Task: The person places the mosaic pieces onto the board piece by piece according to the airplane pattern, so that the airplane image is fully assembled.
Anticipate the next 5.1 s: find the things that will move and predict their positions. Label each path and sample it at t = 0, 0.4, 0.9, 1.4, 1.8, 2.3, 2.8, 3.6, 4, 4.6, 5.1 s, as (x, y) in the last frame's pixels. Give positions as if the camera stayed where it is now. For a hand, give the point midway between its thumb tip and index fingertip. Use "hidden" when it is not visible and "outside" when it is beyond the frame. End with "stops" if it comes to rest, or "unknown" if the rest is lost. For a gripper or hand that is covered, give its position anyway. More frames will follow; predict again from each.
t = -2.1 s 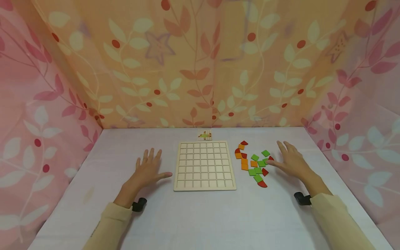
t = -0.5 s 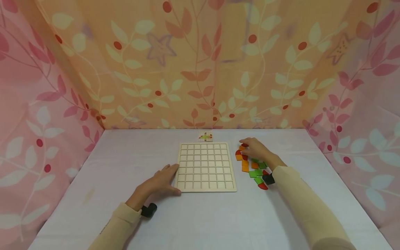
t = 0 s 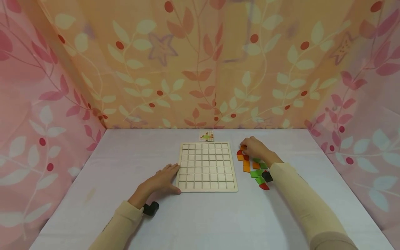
orange square tile: (243, 148) (243, 147) (244, 147) (241, 148) (238, 150) (235, 153) (231, 155) (227, 161) stops
right hand: (242, 150) (241, 150) (241, 149) (240, 149) (236, 151) (232, 154) (229, 156) (225, 163) stops

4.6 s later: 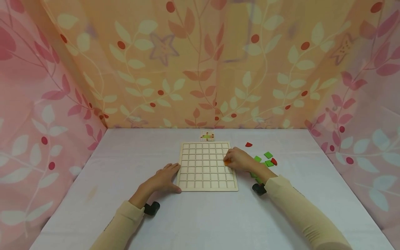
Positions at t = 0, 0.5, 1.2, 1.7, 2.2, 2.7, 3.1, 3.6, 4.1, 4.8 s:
right hand: (224, 165) (225, 164) (235, 152) (244, 146) (248, 145) (246, 147) (246, 145) (251, 146) stops

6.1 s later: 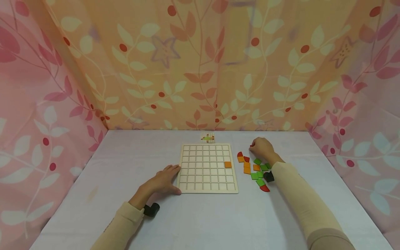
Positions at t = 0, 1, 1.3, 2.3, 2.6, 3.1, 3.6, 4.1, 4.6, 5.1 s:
red quarter-circle tile: (252, 146) (250, 145) (249, 146) (239, 148) (236, 148) (232, 150) (229, 152) (227, 155) stops
right hand: (251, 150) (249, 147) (248, 148) (237, 150) (234, 150) (230, 151) (227, 155) (225, 158) stops

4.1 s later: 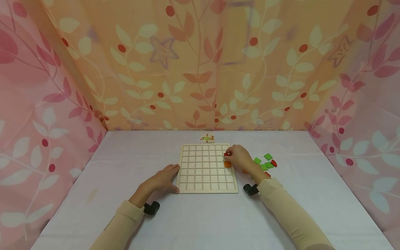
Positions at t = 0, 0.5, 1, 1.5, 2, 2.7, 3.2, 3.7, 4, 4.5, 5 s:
right hand: (225, 157) (224, 159) (224, 158) (226, 151) (235, 150) (247, 150) (252, 152) (240, 153) (235, 155) (240, 155) (240, 156)

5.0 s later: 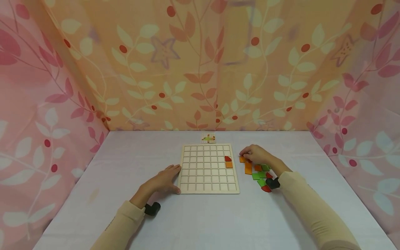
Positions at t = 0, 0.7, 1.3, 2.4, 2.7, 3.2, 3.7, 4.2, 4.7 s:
red quarter-circle tile: (243, 154) (249, 153) (254, 155) (252, 152) (252, 152) (251, 152) (251, 151) (251, 152) (247, 155)
right hand: (242, 156) (248, 154) (253, 158) (251, 154) (250, 154) (250, 154) (249, 153) (249, 155) (245, 158)

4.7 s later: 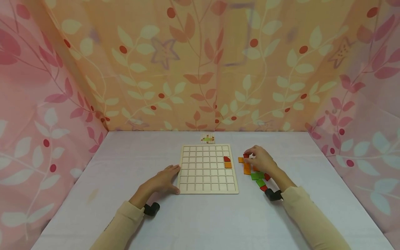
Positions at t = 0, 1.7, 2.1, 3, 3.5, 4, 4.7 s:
red quarter-circle tile: (246, 156) (229, 169) stops
right hand: (244, 158) (226, 173) (226, 174) (230, 168) (241, 161) (245, 158) (239, 160)

